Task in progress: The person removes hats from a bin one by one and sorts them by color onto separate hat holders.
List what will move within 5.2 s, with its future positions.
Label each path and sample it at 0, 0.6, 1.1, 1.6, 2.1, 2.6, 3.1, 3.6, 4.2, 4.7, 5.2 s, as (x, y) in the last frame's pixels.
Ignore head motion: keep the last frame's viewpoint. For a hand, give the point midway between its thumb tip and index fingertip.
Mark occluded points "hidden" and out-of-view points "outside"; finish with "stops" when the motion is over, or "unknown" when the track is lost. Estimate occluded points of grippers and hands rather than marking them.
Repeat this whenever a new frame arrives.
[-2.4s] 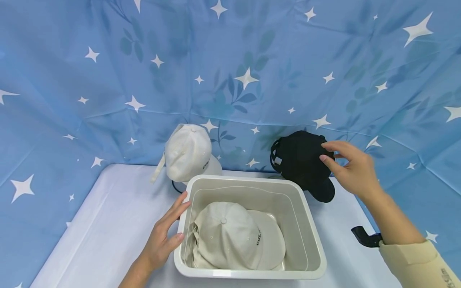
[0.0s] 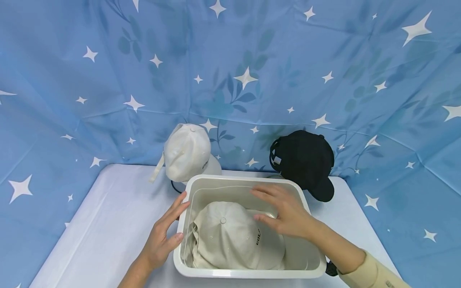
white baseball cap: (236, 236) (236, 236) (236, 236) (236, 236) (235, 236) (235, 235) (236, 233) (238, 233) (240, 230) (243, 226) (246, 223)
right hand: (255, 204) (249, 212) (245, 221) (244, 226) (246, 229) (250, 227) (251, 223) (252, 222) (257, 217) (261, 209) (266, 202)

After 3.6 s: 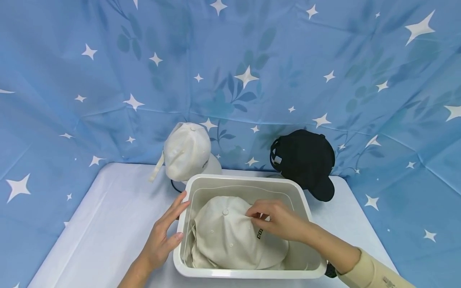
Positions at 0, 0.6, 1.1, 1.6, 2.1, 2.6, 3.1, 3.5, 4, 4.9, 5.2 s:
white baseball cap: (238, 233) (241, 230) (243, 227) (247, 223) (250, 216) (250, 205) (248, 188) (243, 177) (235, 154) (209, 123) (198, 126)
right hand: (252, 222) (257, 217) (261, 209) (267, 202) (271, 192) (274, 178) (272, 165) (266, 154) (258, 131) (233, 99) (221, 102)

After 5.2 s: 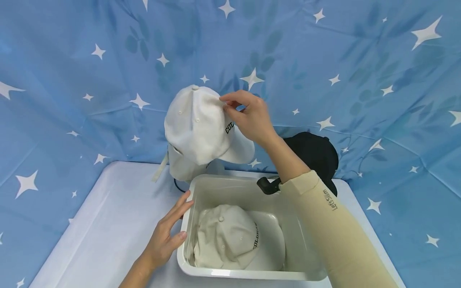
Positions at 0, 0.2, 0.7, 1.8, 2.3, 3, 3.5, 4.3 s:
white baseball cap: (205, 126) (202, 129) (197, 137) (195, 150) stops
right hand: (227, 103) (223, 106) (217, 116) (213, 131) (213, 136) (217, 140) (224, 133) (234, 142)

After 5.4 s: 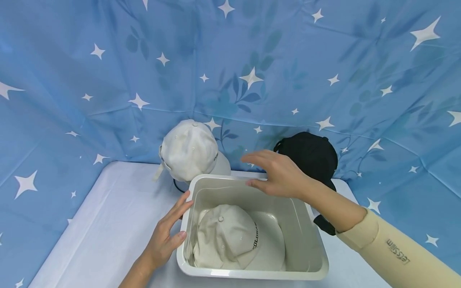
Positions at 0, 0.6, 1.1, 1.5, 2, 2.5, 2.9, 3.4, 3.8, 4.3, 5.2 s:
right hand: (248, 173) (256, 189) (257, 199) (252, 206) (246, 213) (242, 217) (240, 224) (241, 228) (244, 231) (246, 229) (250, 218)

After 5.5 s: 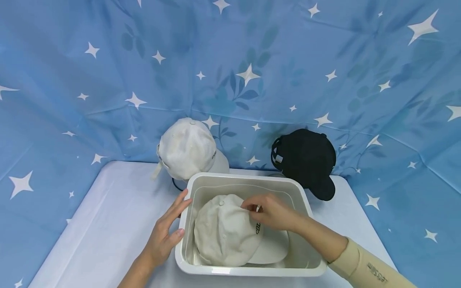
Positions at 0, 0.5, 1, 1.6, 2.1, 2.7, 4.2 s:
white baseball cap: (237, 231) (237, 229) (240, 226) (242, 223) (245, 219) (249, 211) (250, 153)
right hand: (250, 213) (252, 209) (257, 205) (260, 201) (266, 196) (273, 188) (277, 134)

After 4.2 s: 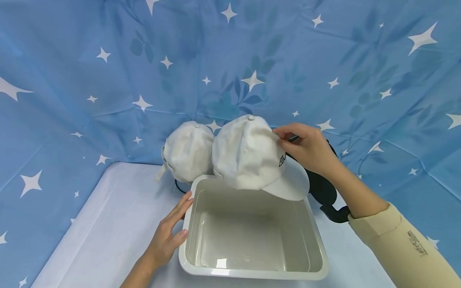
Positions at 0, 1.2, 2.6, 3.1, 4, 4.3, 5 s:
white baseball cap: (255, 156) (224, 120) (198, 141) (196, 145) stops
right hand: (281, 138) (255, 103) (221, 125) (219, 131) (221, 139) (226, 136) (252, 133)

